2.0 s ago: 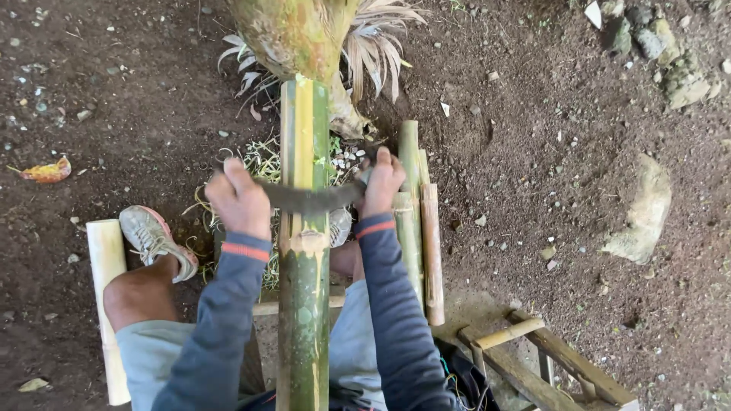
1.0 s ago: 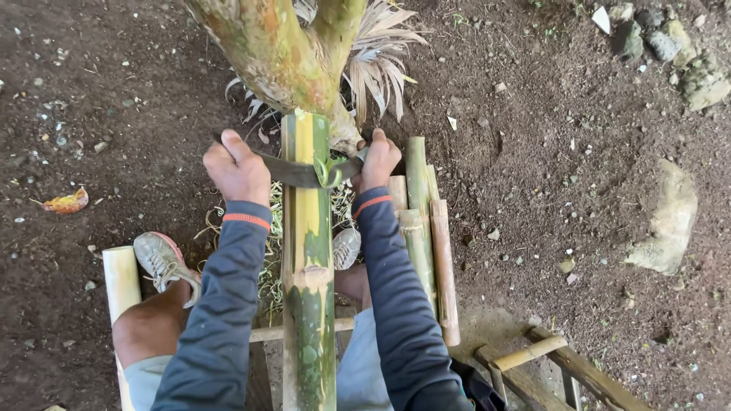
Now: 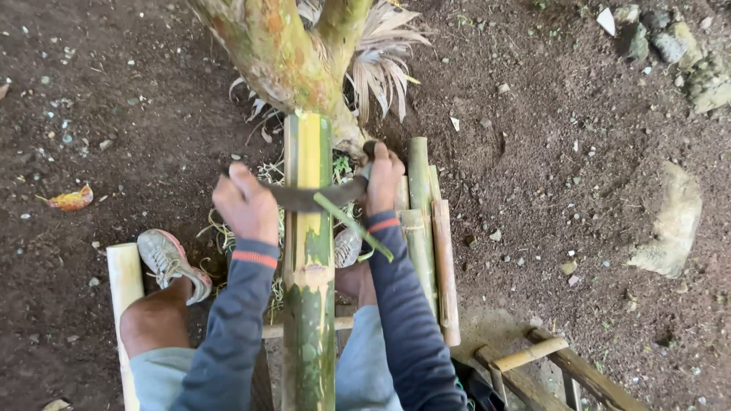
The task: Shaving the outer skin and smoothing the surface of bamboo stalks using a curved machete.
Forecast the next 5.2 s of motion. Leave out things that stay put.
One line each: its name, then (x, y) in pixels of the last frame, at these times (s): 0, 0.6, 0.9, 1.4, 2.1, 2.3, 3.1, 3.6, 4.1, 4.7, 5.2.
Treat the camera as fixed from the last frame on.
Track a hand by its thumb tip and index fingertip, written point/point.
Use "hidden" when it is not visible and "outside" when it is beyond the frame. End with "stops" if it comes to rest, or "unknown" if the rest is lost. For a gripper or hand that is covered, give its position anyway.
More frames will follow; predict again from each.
curved machete: (308, 200) (309, 242) (309, 222) (308, 201) (305, 130) (307, 178) (311, 206) (307, 124) (308, 217) (319, 253) (316, 261)
long thick green bamboo stalk: (308, 272) (308, 272) (308, 272) (308, 272) (308, 272) (308, 272) (308, 272) (308, 272) (308, 272) (315, 304) (323, 291)
left hand: (236, 166)/(253, 191) (242, 202)/(256, 226) (240, 181)/(253, 203) (234, 156)/(248, 180) (232, 87)/(250, 97) (240, 141)/(255, 164) (231, 163)/(245, 186) (224, 75)/(241, 88) (238, 199)/(258, 206) (330, 326)/(305, 284) (258, 249)/(262, 256)
right hand: (378, 147)/(368, 150) (377, 182)/(366, 184) (380, 173)/(371, 177) (371, 155)/(359, 157) (369, 90)/(359, 96) (377, 128)/(364, 132) (379, 153)/(368, 156) (371, 84)/(361, 85) (382, 146)/(379, 151) (387, 198)/(380, 201) (389, 195)/(381, 198)

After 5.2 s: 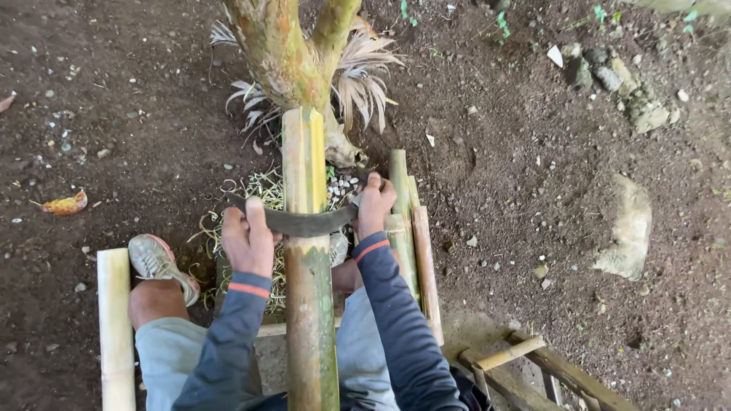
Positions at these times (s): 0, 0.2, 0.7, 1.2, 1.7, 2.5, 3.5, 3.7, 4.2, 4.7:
curved machete: (308, 225) (310, 221) (314, 214) (311, 227) (314, 224) (311, 227) (315, 130) (313, 123) (315, 213) (306, 208)
left hand: (259, 200)/(260, 212) (247, 185)/(261, 204) (243, 188)/(258, 203) (247, 185)/(259, 203) (251, 184)/(264, 207) (242, 189)/(256, 211) (252, 73)/(263, 101) (249, 73)/(260, 91) (252, 180)/(270, 203) (239, 173)/(256, 199)
right hand: (373, 172)/(367, 176) (373, 171)/(367, 174) (375, 182)/(370, 186) (372, 193)/(366, 194) (375, 181)/(367, 183) (371, 182)/(362, 189) (374, 100)/(366, 105) (373, 91)/(363, 100) (379, 163)/(373, 167) (372, 161)/(365, 165)

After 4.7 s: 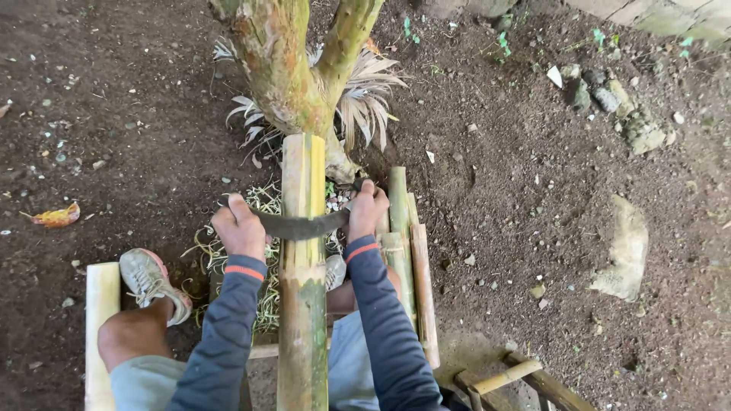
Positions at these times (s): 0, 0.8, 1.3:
curved machete: (302, 228) (307, 145) (306, 183)
left hand: (234, 195)/(251, 220) (239, 103)/(252, 128) (235, 151)/(242, 163)
right hand: (369, 180)/(362, 184) (372, 111)/(368, 121) (374, 141)/(368, 147)

